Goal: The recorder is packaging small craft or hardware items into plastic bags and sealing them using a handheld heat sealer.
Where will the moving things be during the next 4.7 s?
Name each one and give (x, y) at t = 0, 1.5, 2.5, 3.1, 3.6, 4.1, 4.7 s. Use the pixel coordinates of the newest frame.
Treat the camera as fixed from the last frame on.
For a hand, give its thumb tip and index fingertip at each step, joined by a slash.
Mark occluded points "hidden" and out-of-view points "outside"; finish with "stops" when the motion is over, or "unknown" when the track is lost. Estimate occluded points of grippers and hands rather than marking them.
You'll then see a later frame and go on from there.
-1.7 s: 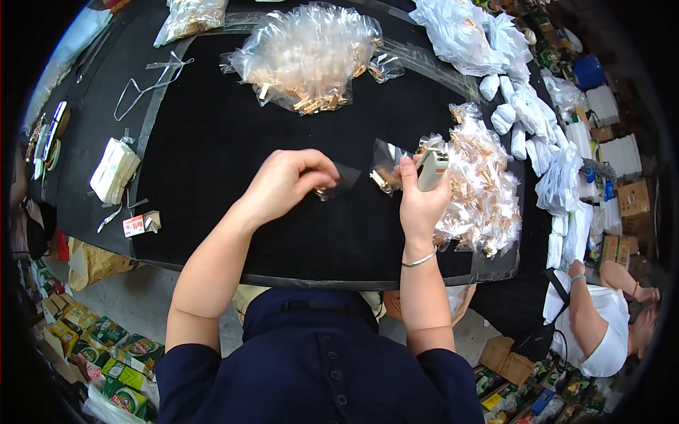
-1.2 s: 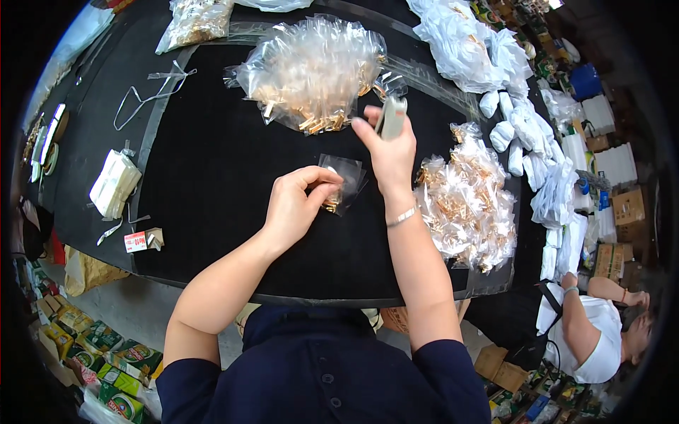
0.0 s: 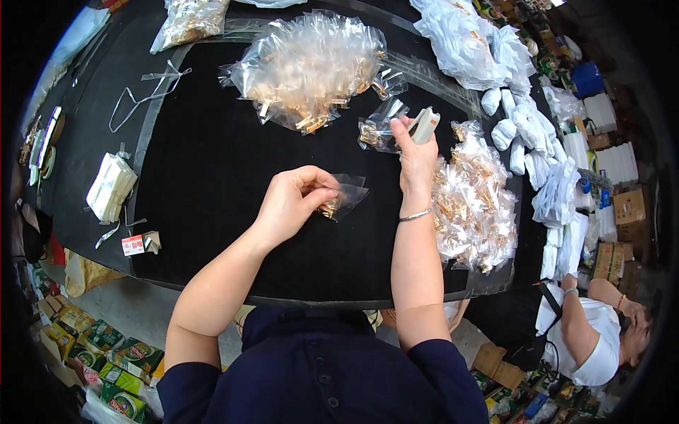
grey handheld stapler: (423, 126) (425, 171) (400, 203) (387, 230) (412, 240) (421, 209) (404, 63)
small clear bag of gold parts: (342, 197) (324, 186) (350, 209) (357, 241) hidden hidden hidden
small clear bag of gold parts: (381, 127) (381, 169) hidden hidden hidden hidden hidden
left hand: (335, 192)/(336, 190) (321, 167)/(329, 161) (342, 196)/(340, 196) (357, 237)/(354, 234) (347, 222)/(354, 201) (309, 196)/(298, 160) (242, 25)/(249, 31)
right hand: (396, 121)/(409, 118) (394, 167)/(407, 163) (371, 199)/(384, 193) (360, 221)/(380, 215) (392, 234)/(396, 219) (406, 204)/(396, 193) (393, 51)/(391, 57)

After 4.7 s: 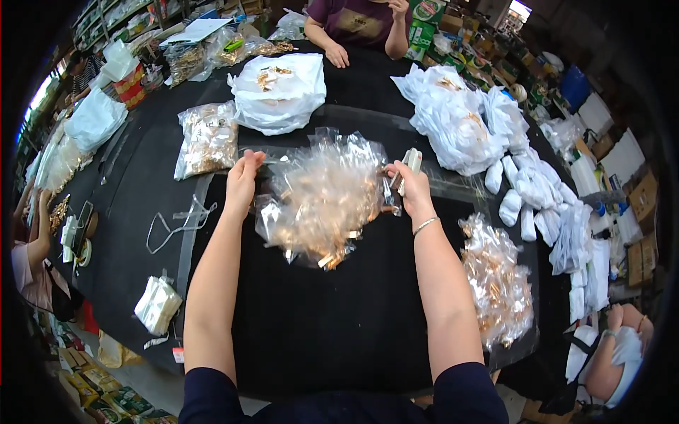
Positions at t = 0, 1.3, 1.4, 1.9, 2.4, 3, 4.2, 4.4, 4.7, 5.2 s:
grey handheld stapler: (407, 170) (384, 243) (416, 249) (379, 359) (404, 371) (423, 370) (450, 347) (447, 347) (453, 344) (423, 332)
heap of clear bags of gold parts: (324, 196) (311, 290) (312, 289) (311, 279) stops
small clear bag of gold parts: hidden hidden hidden (303, 361) (327, 388) (339, 368) (343, 398) (328, 388) (333, 389) hidden
small clear bag of gold parts: hidden (361, 365) (361, 365) (361, 365) (371, 369) (384, 359) (406, 345) (403, 345) (410, 345) (391, 339)
left hand: (255, 154)/(263, 156) (309, 239)/(315, 224) (279, 227)/(277, 211) (311, 365)/(299, 359) (317, 378)/(320, 376) (332, 352)/(335, 344) (338, 385)/(342, 380) (325, 382)/(326, 369) (331, 380)/(331, 369) (299, 341)/(294, 322)
right hand: (396, 161)/(394, 166) (365, 245)/(369, 241) (395, 249)/(397, 243) (372, 361)/(382, 356) (378, 369)/(385, 364) (403, 361)/(412, 357) (423, 344)/(434, 338) (421, 342)/(432, 338) (428, 339)/(438, 335) (407, 336)/(417, 329)

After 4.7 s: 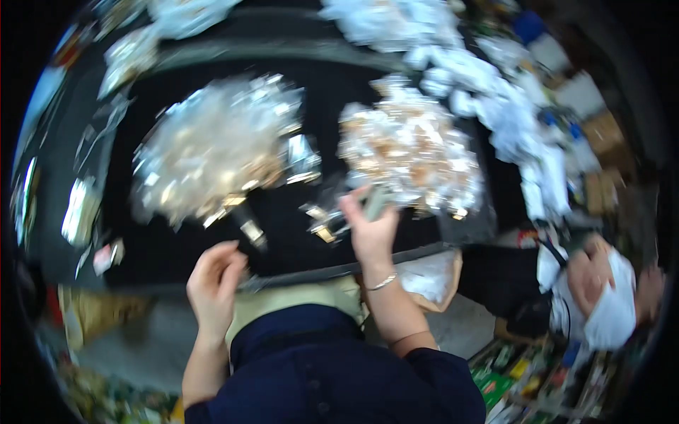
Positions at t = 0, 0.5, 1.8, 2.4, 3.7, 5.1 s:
grey handheld stapler: (375, 202) (335, 193) (279, 279) (312, 218) (346, 199) (318, 225)
small clear bag of gold parts: (244, 276) hidden (228, 274) (248, 285) (280, 247) (279, 236)
small clear bag of gold parts: (327, 215) (303, 211) hidden (266, 218) (291, 207) hidden
left hand: (238, 263)/(235, 248) (199, 223)/(193, 204) (246, 283)/(243, 278) (229, 270)/(232, 267) (271, 240)/(267, 215) (268, 231)/(271, 229)
right hand: (342, 198)/(354, 193) (315, 196)/(327, 190) (244, 271)/(252, 256) (269, 230)/(278, 217) (308, 203)/(315, 194) (288, 231)/(298, 220)

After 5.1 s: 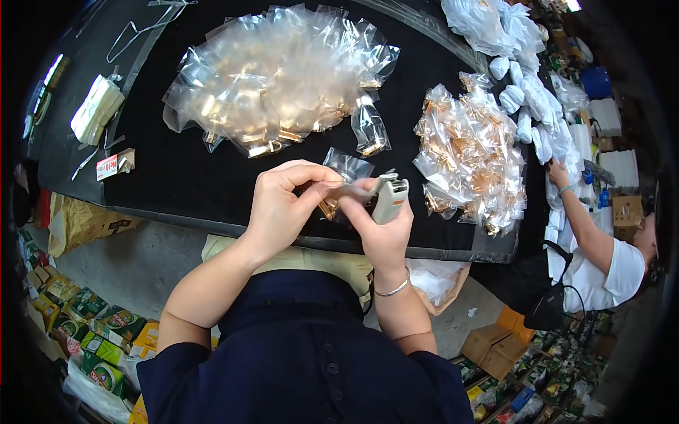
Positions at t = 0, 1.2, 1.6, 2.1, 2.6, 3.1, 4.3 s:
grey handheld stapler: (389, 198) (511, 197) (424, 191) (397, 59) (457, 171) (431, 195) (457, 200)
small clear bag of gold parts: (369, 127) (369, 127) (381, 133) (359, 172) (355, 217) (356, 218) (376, 190)
small clear bag of gold parts: hidden hidden hidden hidden (392, 161) (383, 183) (410, 183)
left hand: (333, 184)/(336, 182) (354, 189)/(353, 161) (363, 157)/(367, 124) (347, 168)/(350, 136) (345, 217)/(353, 213) (354, 207)/(359, 202) (370, 181)/(372, 180)
right hand: (354, 192)/(368, 184) (489, 173)/(504, 176) (400, 182)/(401, 176) (365, 73)/(382, 67) (414, 160)/(428, 155) (395, 188)/(409, 183) (427, 187)/(445, 182)

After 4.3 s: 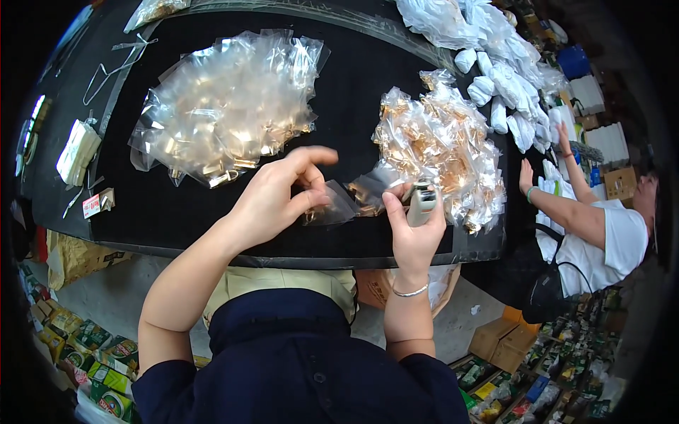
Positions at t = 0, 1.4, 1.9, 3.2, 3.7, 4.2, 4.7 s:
grey handheld stapler: (421, 204) (414, 215) (444, 170) (374, 74) (384, 201) (397, 213) (393, 193)
small clear bag of gold parts: (329, 206) (356, 207) hidden hidden hidden hidden hidden
small clear bag of gold parts: hidden hidden hidden (334, 89) (319, 209) (296, 191) (297, 216)
small clear bag of gold parts: hidden hidden hidden hidden hidden (338, 206) (336, 180)
left hand: (326, 197)/(328, 195) (343, 216)/(339, 206) (373, 261)/(394, 256) (277, 251)/(280, 227) (301, 206)/(302, 182) (282, 191)/(279, 186) (280, 212)/(285, 203)
right hand: (388, 195)/(407, 186) (384, 196)/(399, 193) (418, 157)/(436, 156) (336, 88)/(350, 80) (340, 208)/(354, 192) (351, 206)/(363, 201) (353, 181)/(364, 180)

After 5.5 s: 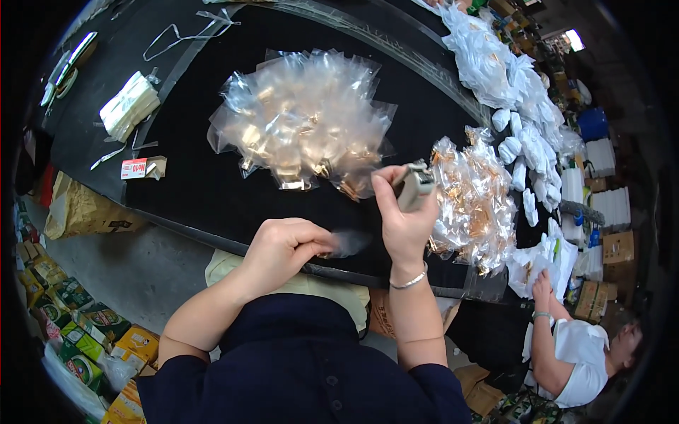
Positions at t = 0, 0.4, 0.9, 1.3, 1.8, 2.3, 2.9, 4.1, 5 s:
grey handheld stapler: (414, 187) (423, 239) (414, 235) (428, 260) (428, 143) (429, 216) (434, 239) (439, 235) (418, 252)
small clear bag of gold parts: (344, 245) (368, 236) (366, 231) (380, 240) hidden hidden hidden hidden hidden
small clear bag of gold parts: hidden hidden hidden hidden hidden (377, 210) (371, 231) (362, 233) (355, 230)
small clear bag of gold parts: hidden hidden hidden hidden hidden hidden (396, 220) (400, 231) (371, 249)
left hand: (325, 242)/(331, 234) (361, 241)/(367, 234) (353, 230)/(352, 223) (365, 243)/(366, 237) (355, 230)/(355, 213) (360, 218)/(355, 200) (360, 231)/(355, 225) (351, 223)/(363, 218) (349, 224)/(353, 221)
right hand: (376, 179)/(392, 173) (386, 235)/(400, 225) (381, 232)/(392, 227) (407, 229)/(423, 230) (397, 144)/(423, 131) (393, 215)/(406, 207) (404, 233)/(417, 226) (421, 228)/(428, 222) (393, 243)/(401, 238)

